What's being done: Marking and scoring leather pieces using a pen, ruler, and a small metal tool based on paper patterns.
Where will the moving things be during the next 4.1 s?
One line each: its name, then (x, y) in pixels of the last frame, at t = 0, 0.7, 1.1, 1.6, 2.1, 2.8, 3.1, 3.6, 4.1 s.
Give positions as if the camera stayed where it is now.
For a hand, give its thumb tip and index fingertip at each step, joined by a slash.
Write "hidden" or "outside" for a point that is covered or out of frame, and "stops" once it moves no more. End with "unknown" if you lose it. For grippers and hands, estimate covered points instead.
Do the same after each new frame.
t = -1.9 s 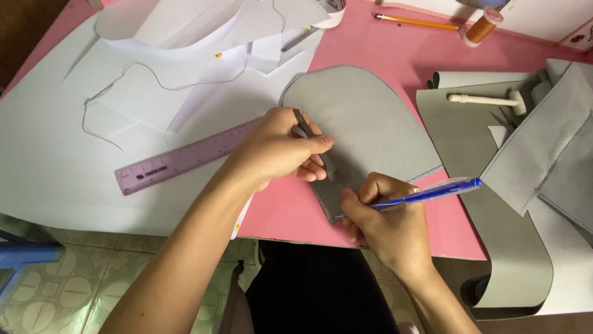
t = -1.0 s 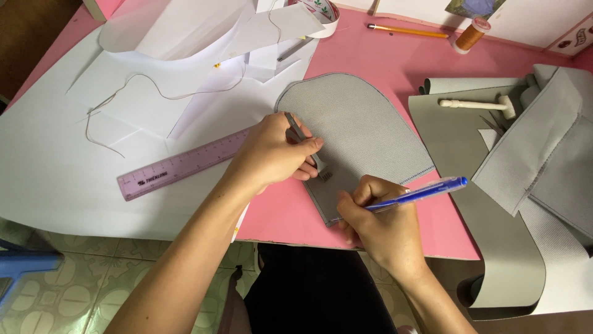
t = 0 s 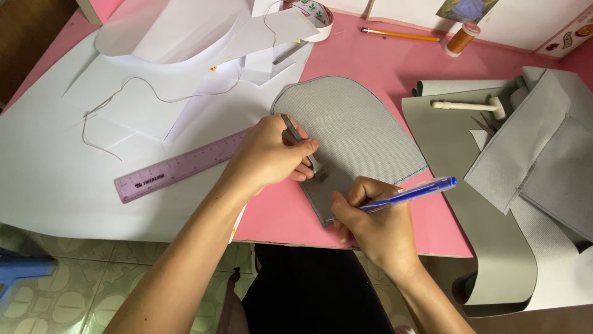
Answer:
blue ballpoint pen: (400, 197) (468, 215) (490, 246) (511, 275) outside outside (470, 248) (555, 282) outside
metal pronged stitching chisel: (303, 147) (291, 113) (237, 88) (201, 84) (234, 114) (235, 118) stops
gray leather piece with stitched strip: (549, 161) (549, 161) (549, 161) (549, 161) (549, 161) (554, 149) (441, 212) (420, 212) (403, 212)
left hand: (315, 142)/(306, 145) (311, 94)/(298, 105) (232, 76)/(236, 80) (225, 50)/(193, 35) (260, 124)/(258, 102) (318, 136)/(303, 96) (388, 159)/(387, 130) (444, 306)/(510, 258) (439, 212)/(442, 195)
right hand: (329, 198)/(344, 220) (425, 174)/(433, 212) unknown

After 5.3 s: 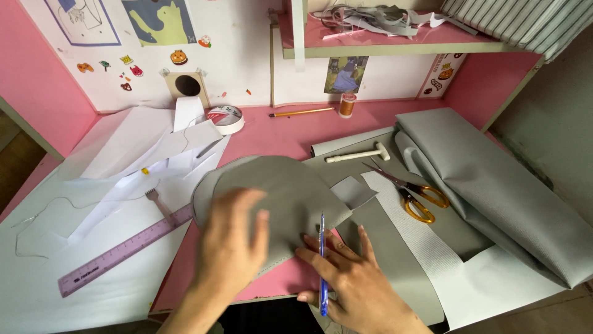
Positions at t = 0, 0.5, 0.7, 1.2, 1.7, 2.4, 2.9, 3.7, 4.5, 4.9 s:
blue ballpoint pen: (322, 264) (407, 221) (387, 153) (361, 163) (351, 174) (327, 198) (327, 199) (366, 156) (364, 166) (364, 165)
gray leather piece with stitched strip: (278, 212) (272, 210) (273, 210) (273, 204) (272, 204) (269, 216) (267, 218) (271, 208) stops
left hand: (261, 211)/(259, 193) (319, 242)/(334, 227) (336, 228)/(337, 226) (335, 221)/(349, 210) (336, 221)/(346, 210) (284, 265)/(299, 242) (274, 282)/(300, 248) (267, 279)/(327, 215) stops
right hand: (299, 298)/(299, 251) (383, 212)/(377, 220) (394, 133)/(368, 132) (336, 154)/(345, 166) (330, 162)/(319, 177) (312, 195)/(301, 191) (316, 198)/(303, 191) (337, 160)/(343, 167) (332, 172)/(350, 179) (332, 173)/(349, 180)

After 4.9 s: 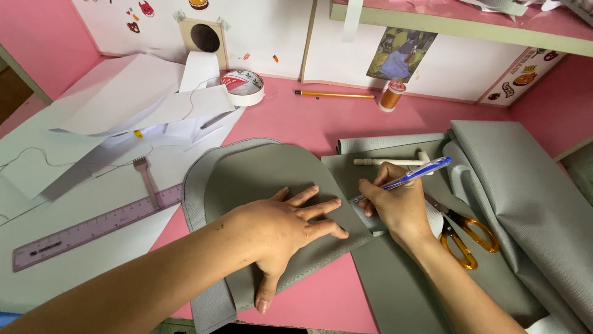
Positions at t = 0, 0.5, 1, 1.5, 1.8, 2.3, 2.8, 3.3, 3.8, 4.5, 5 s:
blue ballpoint pen: (402, 180) (401, 180) (416, 178) (394, 227) (384, 223) (285, 234) (263, 240) (262, 239) (261, 239) (261, 237) (337, 243)
gray leather piece with stitched strip: (274, 220) (274, 219) (273, 220) (262, 226) (254, 235) (244, 230) (241, 220) (262, 213) (261, 213) (259, 215) (258, 228)
left hand: (254, 311)/(344, 235) (253, 312)/(344, 235) (255, 312)/(345, 234) (250, 321)/(340, 230) (246, 330)/(298, 255) outside/(240, 216) (211, 323)/(224, 194) (219, 233)/(227, 210) (217, 233)/(222, 216) (214, 233)/(218, 213) (209, 233)/(222, 199)
right hand: (359, 180)/(379, 195) (359, 179)/(379, 195) (371, 171)/(395, 185) (349, 191)/(371, 232) (349, 192)/(362, 216) (231, 230)/(250, 240) (216, 237)/(227, 253) (220, 234)/(226, 253) (218, 236)/(225, 255) (217, 237)/(226, 252) (323, 198)/(314, 230)

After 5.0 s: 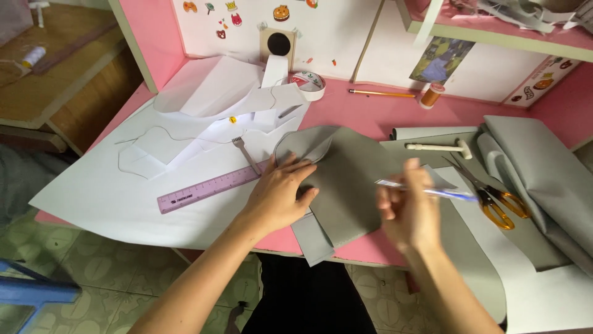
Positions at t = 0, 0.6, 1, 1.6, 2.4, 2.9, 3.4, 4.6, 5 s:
blue ballpoint pen: (426, 191) (592, 254) (498, 254) (447, 261) (421, 260) (407, 255) (407, 257) (433, 221) (437, 216)
metal pronged stitching chisel: (246, 156) (246, 156) (246, 156) (246, 156) (254, 166) (311, 143) (369, 195) (356, 185) (356, 153)
rounded gray leather piece: (298, 142) (298, 142) (335, 170) (343, 175) (356, 162) (356, 162) (356, 162) (356, 162) (349, 149)
gray leather piece with stitched strip: (350, 188) (462, 223) (407, 262) (409, 265) (389, 268) (387, 268) (401, 268) (381, 242) (377, 227)
left hand: (314, 191)/(318, 168) (411, 259)/(438, 233) (356, 245)/(370, 221) (337, 206)/(343, 166) (238, 164)/(257, 168) (322, 138)/(315, 135) (376, 179)/(368, 181) (364, 174)/(365, 170) (377, 170)/(355, 164)
right hand: (414, 159)/(406, 183) (561, 199)/(552, 203) (454, 228)/(447, 226) (421, 243)/(419, 228) (390, 251)/(394, 223) (379, 244)/(393, 216) (381, 246)/(396, 216) (403, 218)/(404, 191) (403, 216)/(407, 183)

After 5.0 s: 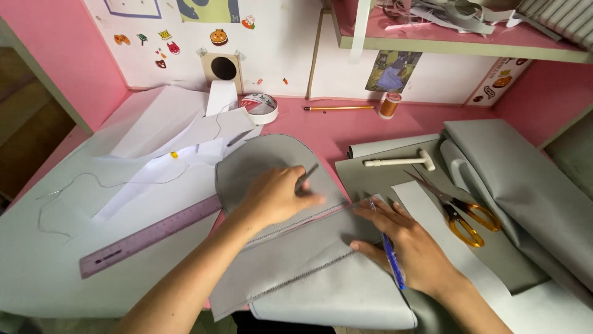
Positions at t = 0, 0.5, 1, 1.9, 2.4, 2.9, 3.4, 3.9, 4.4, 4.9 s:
blue ballpoint pen: (388, 247) (387, 235) (383, 232) (377, 233) (378, 236) (380, 237) (434, 172) (403, 181) (395, 182) (394, 182)
metal pronged stitching chisel: (304, 179) (298, 173) (293, 176) (290, 186) (293, 186) (298, 183) (307, 184) (317, 193) stops
gray leather piece with stitched strip: (320, 269) (311, 271) (312, 271) (317, 274) (315, 273) (314, 273) (332, 273) stops
left hand: (322, 200)/(299, 194) (317, 208)/(288, 192) (314, 207)/(287, 194) (306, 222)/(288, 203) (312, 219)/(288, 199) (325, 206)/(293, 198) (328, 211)/(295, 198) (326, 210)/(314, 207) (325, 208)/(318, 208) (324, 210)/(320, 209)
right hand: (352, 250)/(355, 211) (353, 242)/(353, 207) (355, 245)/(352, 209) (353, 247)/(347, 218) (353, 248)/(347, 218) (353, 249)/(348, 221) (452, 169)/(431, 161) (354, 177)/(376, 183) (351, 184)/(366, 198) (348, 184)/(364, 196)

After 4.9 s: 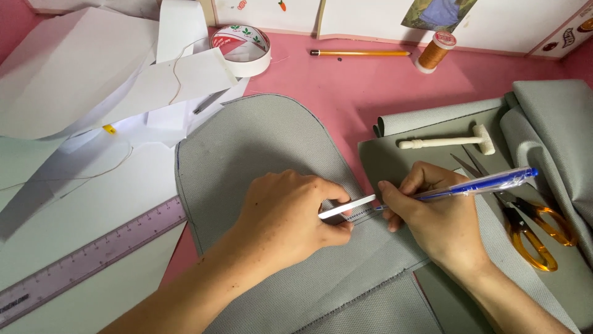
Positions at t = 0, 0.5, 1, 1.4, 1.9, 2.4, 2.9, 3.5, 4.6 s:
blue ballpoint pen: (458, 190) (458, 189) (457, 189) (462, 188) (466, 191) (463, 198) (298, 273) (286, 275) (286, 276)
metal pronged stitching chisel: (339, 210) (338, 210) (338, 210) (337, 211) (195, 202) (180, 250) (177, 251) (181, 249) (173, 247)
left hand: (343, 226)/(336, 223) (344, 224)/(339, 222) (345, 224)/(340, 221) (345, 224)/(340, 221) (221, 217)/(181, 236) (181, 310)/(188, 278) (175, 313)/(173, 280) (176, 311)/(177, 275) (166, 275)/(160, 279)
right hand: (379, 183)/(406, 207) (385, 186)/(413, 210) (385, 188)/(408, 212) (390, 183)/(413, 208) (391, 178)/(416, 205) (385, 181)/(414, 208) (211, 273)/(245, 289) (217, 260)/(237, 291) (220, 261)/(237, 295)

